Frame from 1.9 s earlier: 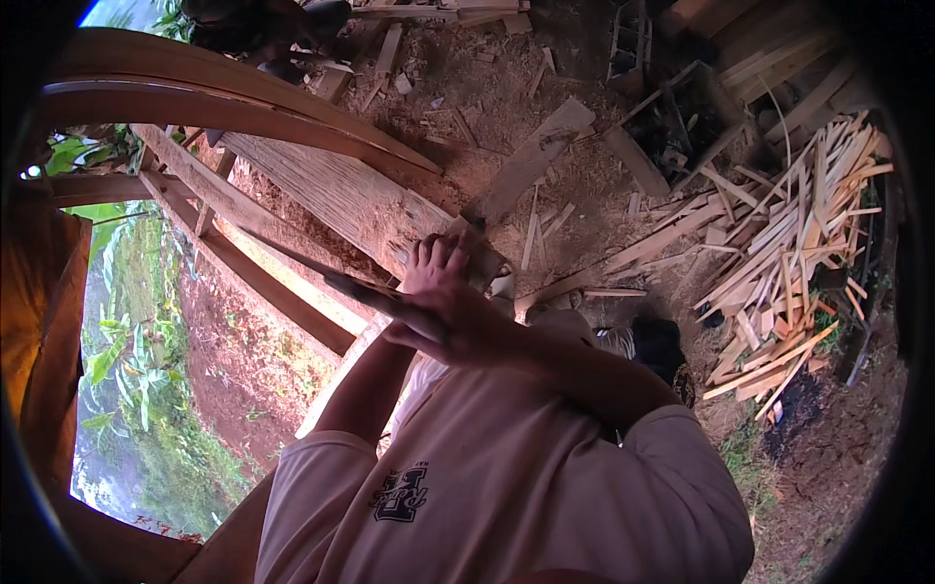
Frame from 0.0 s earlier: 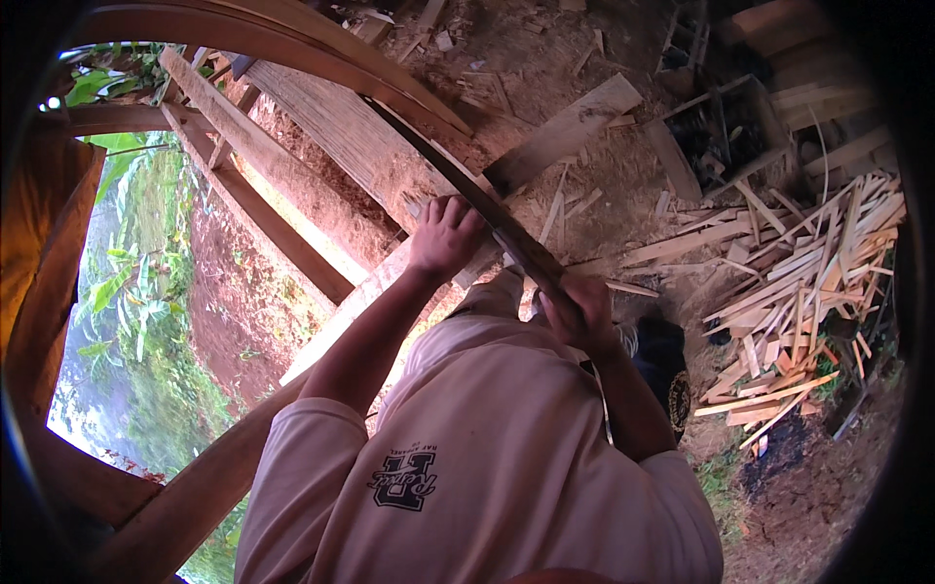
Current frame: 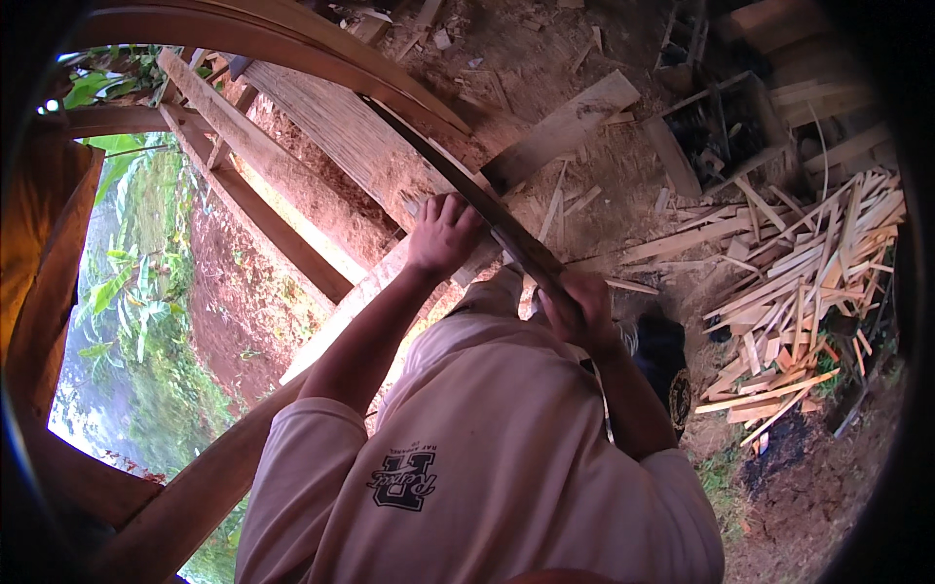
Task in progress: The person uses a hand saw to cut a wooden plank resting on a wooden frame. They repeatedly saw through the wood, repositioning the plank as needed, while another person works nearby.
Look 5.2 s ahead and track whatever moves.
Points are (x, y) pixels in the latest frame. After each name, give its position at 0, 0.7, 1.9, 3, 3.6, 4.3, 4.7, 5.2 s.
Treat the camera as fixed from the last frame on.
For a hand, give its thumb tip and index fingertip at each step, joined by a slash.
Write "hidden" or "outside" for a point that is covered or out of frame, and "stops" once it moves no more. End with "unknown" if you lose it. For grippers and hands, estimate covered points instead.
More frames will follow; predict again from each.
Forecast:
hand saw: (485, 207) (480, 210) (731, 291) (708, 315) (637, 398) (518, 314) (487, 241) (491, 226)
short wooden plank: (561, 130) (561, 130) (561, 130) (553, 108) (544, 109) stops
left hand: (474, 229)/(479, 204) (470, 235)/(471, 209) (553, 152)/(535, 98) (542, 142)/(525, 112) (565, 131)/(536, 76) (569, 118)/(549, 85) (567, 122)/(543, 94) (558, 125)/(532, 100)
right hand: (545, 294)/(554, 297) (532, 299)/(538, 295) (675, 377)/(684, 364) (669, 387)/(657, 390) (631, 494)/(636, 496) (533, 406)/(546, 397) (508, 320)/(515, 306) (518, 307)/(519, 285)

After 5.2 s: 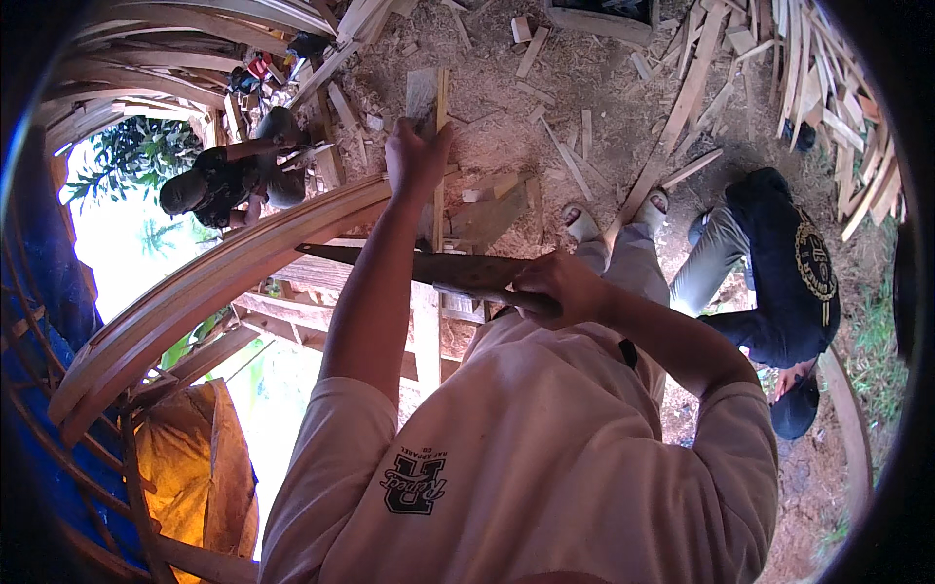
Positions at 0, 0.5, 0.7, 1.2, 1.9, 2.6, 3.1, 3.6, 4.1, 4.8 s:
hand saw: (446, 270) (451, 271) (457, 272) (592, 356) (751, 191) (718, 182) (667, 169) (547, 132) (431, 205) (452, 209)
long wooden plank: (425, 302) (425, 302) (425, 302) (425, 302) (425, 302) (425, 302) (393, 294) (396, 263) (397, 293) (394, 309)
short wooden plank: (425, 139) (423, 139) (421, 138) (427, 130) (382, 161) (368, 315) stops
left hand: (448, 130)/(418, 132) (449, 132)/(421, 132) (446, 130)/(419, 131) (452, 124)/(421, 122) (440, 167)/(403, 154) (420, 278)/(384, 269) (462, 236)/(422, 226) (444, 215)/(426, 203) (439, 213)/(438, 210) (441, 210)/(439, 207)
right hand: (527, 311)/(511, 294) (540, 320)/(531, 299) (554, 327)/(546, 305) (694, 417)/(703, 394) (812, 246)/(820, 268) (760, 198)/(773, 225) (727, 236)/(732, 266) (651, 249)/(654, 236) (504, 245)/(512, 244) (523, 257)/(535, 256)

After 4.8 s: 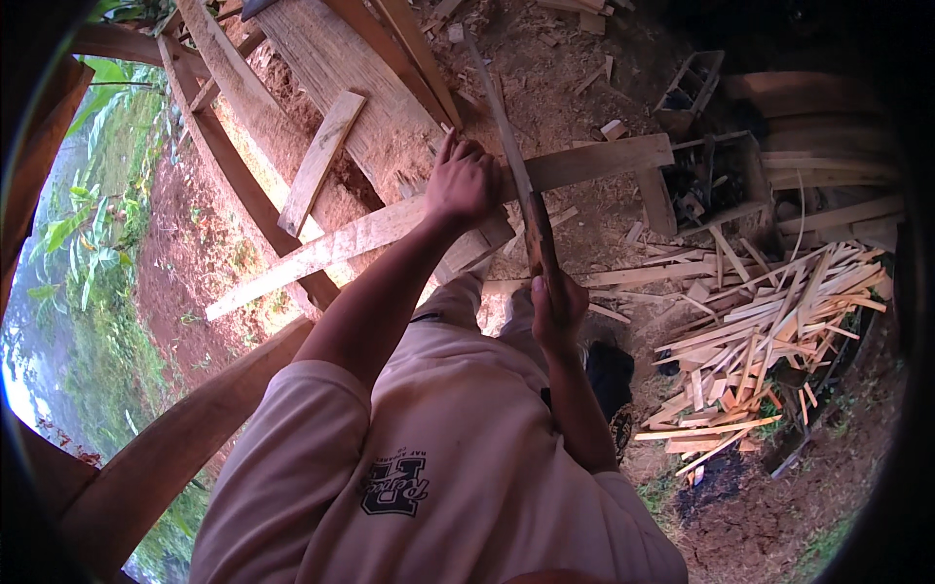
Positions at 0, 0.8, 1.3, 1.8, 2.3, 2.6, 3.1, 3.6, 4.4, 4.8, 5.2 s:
hand saw: (526, 190) (514, 215) (521, 251) (527, 244) (522, 198) (522, 192) (526, 216) (521, 264) (540, 278) (545, 267) (523, 191)
long wooden plank: (431, 209) (474, 189) (470, 192) (460, 197) (436, 206) (430, 208) (441, 202) (475, 190) (447, 198) (436, 202) (429, 207)
right hand: (538, 278)/(538, 283) (526, 305)/(531, 308) (532, 345)/(537, 343) (527, 326)/(532, 326) (533, 287)/(539, 295) (532, 285)/(538, 296) (528, 297)/(533, 305) (530, 350)/(533, 347) (541, 368)/(547, 372) (547, 369)/(556, 373) (534, 286)/(539, 292)

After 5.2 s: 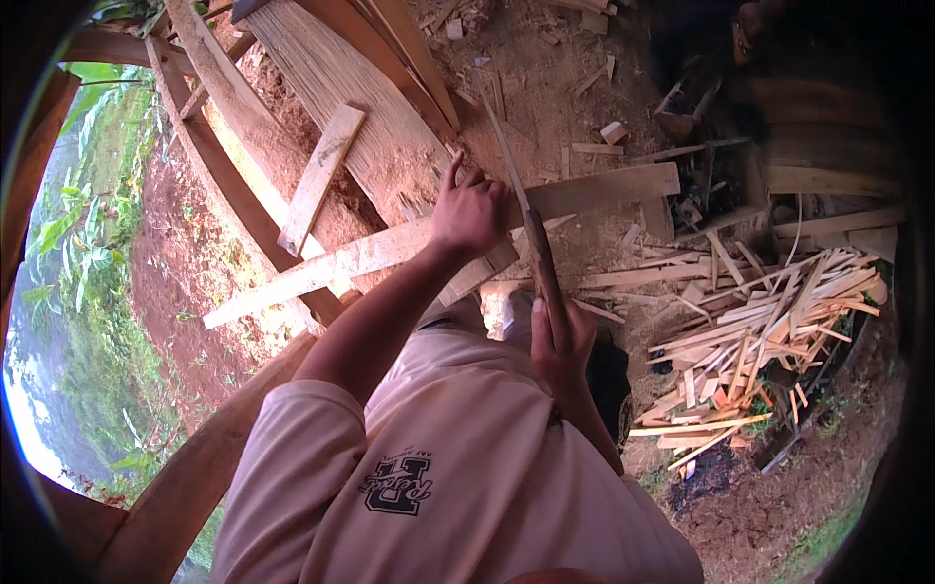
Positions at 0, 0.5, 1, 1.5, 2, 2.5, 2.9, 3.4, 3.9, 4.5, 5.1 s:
hand saw: (529, 216) (527, 221) (528, 251) (546, 333) (546, 310) (528, 251) (513, 209) (524, 218) (534, 197) (531, 202) (525, 202)
long wooden plank: (435, 234) (435, 229) (441, 224) (441, 217) (463, 211) (473, 210) (485, 201) (477, 169) (501, 129) (482, 148) (478, 179)
left hand: (503, 201)/(497, 197) (502, 195)/(494, 193) (497, 196)/(490, 192) (492, 191)/(487, 188) (492, 195)/(488, 186) (479, 204)/(482, 186) (477, 215)/(476, 193) (454, 188)/(451, 164) (459, 146)/(452, 127) (456, 163)/(447, 147) (478, 171)/(467, 165)
right hand: (538, 312)/(543, 317) (536, 305)/(540, 316) (535, 331)/(540, 340) (543, 409)/(551, 408) (542, 427)/(576, 380) (527, 367)/(531, 315) (511, 319)/(519, 275) (503, 297)/(509, 266) (492, 256)/(509, 226) (503, 270)/(518, 241) (520, 272)/(528, 231)

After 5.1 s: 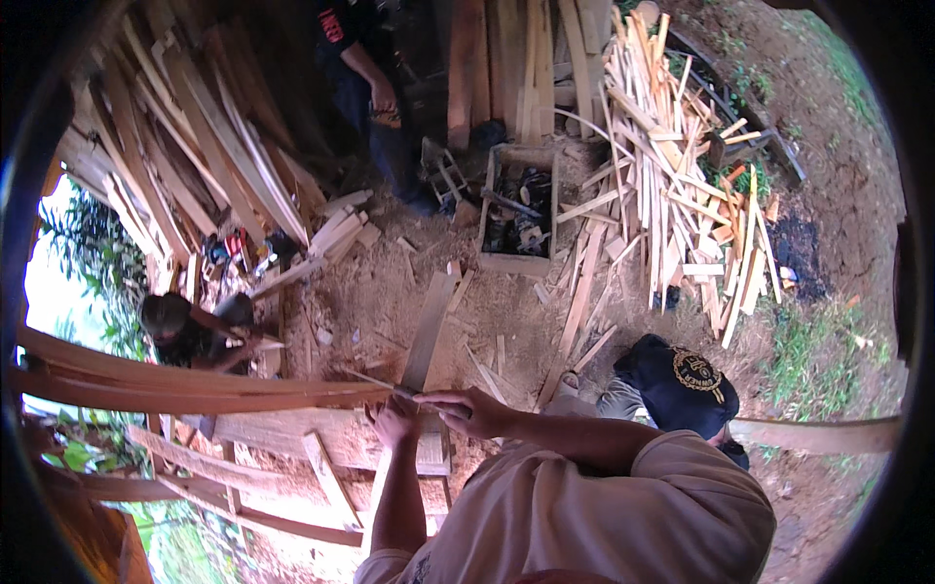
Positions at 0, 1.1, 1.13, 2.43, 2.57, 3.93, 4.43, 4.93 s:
long wooden plank: (405, 401) (394, 447) stops
left hand: (398, 399)/(395, 401) (283, 427)/(291, 416) (262, 439)/(269, 424) unknown
right hand: (447, 419)/(421, 400) (463, 410)/(437, 393) (464, 410)/(437, 392) (458, 416)/(434, 398) (456, 414)/(433, 395) stops

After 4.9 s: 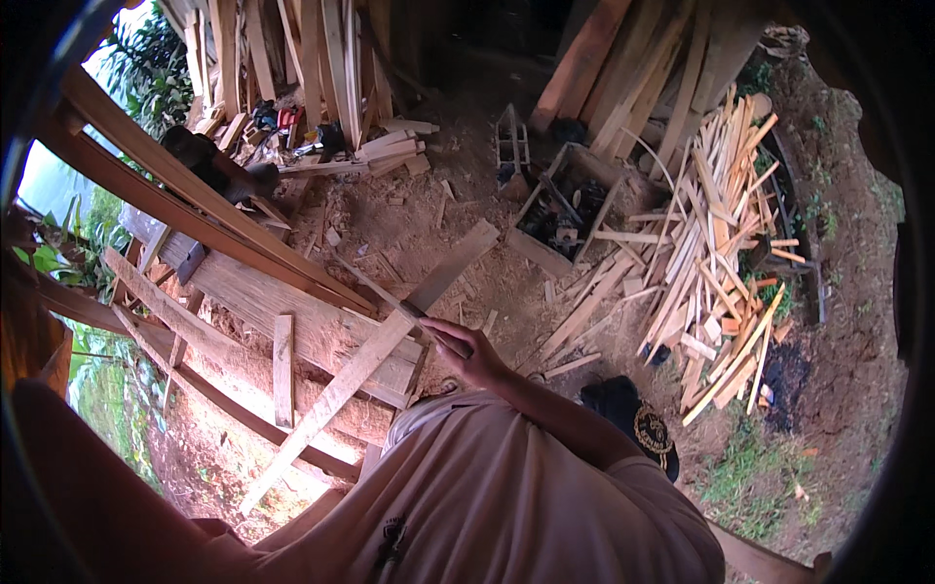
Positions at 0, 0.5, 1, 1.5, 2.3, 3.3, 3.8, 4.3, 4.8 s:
hand saw: (403, 307) (413, 306) (410, 307) (406, 312) (408, 322) (432, 343) (427, 336) (457, 370) (419, 341)
long wooden plank: (368, 355) (368, 355) (368, 355) (358, 375) (364, 371) (367, 371) (365, 363) stops
left hand: (309, 518)/(268, 494) (358, 396)/(334, 392) (490, 412)/(495, 400) (400, 343)/(383, 324) (406, 323)/(400, 319) (409, 338)/(406, 332) (406, 335)/(401, 329) (400, 332)/(395, 325) (403, 336)/(397, 333)
right hand: (439, 350)/(426, 325) (445, 347)/(433, 322) (444, 342)/(431, 315) (443, 350)/(430, 321) (441, 362)/(428, 336) (466, 391)/(469, 393) (457, 376)/(462, 378) (502, 432)/(508, 420) (455, 402)/(463, 394)

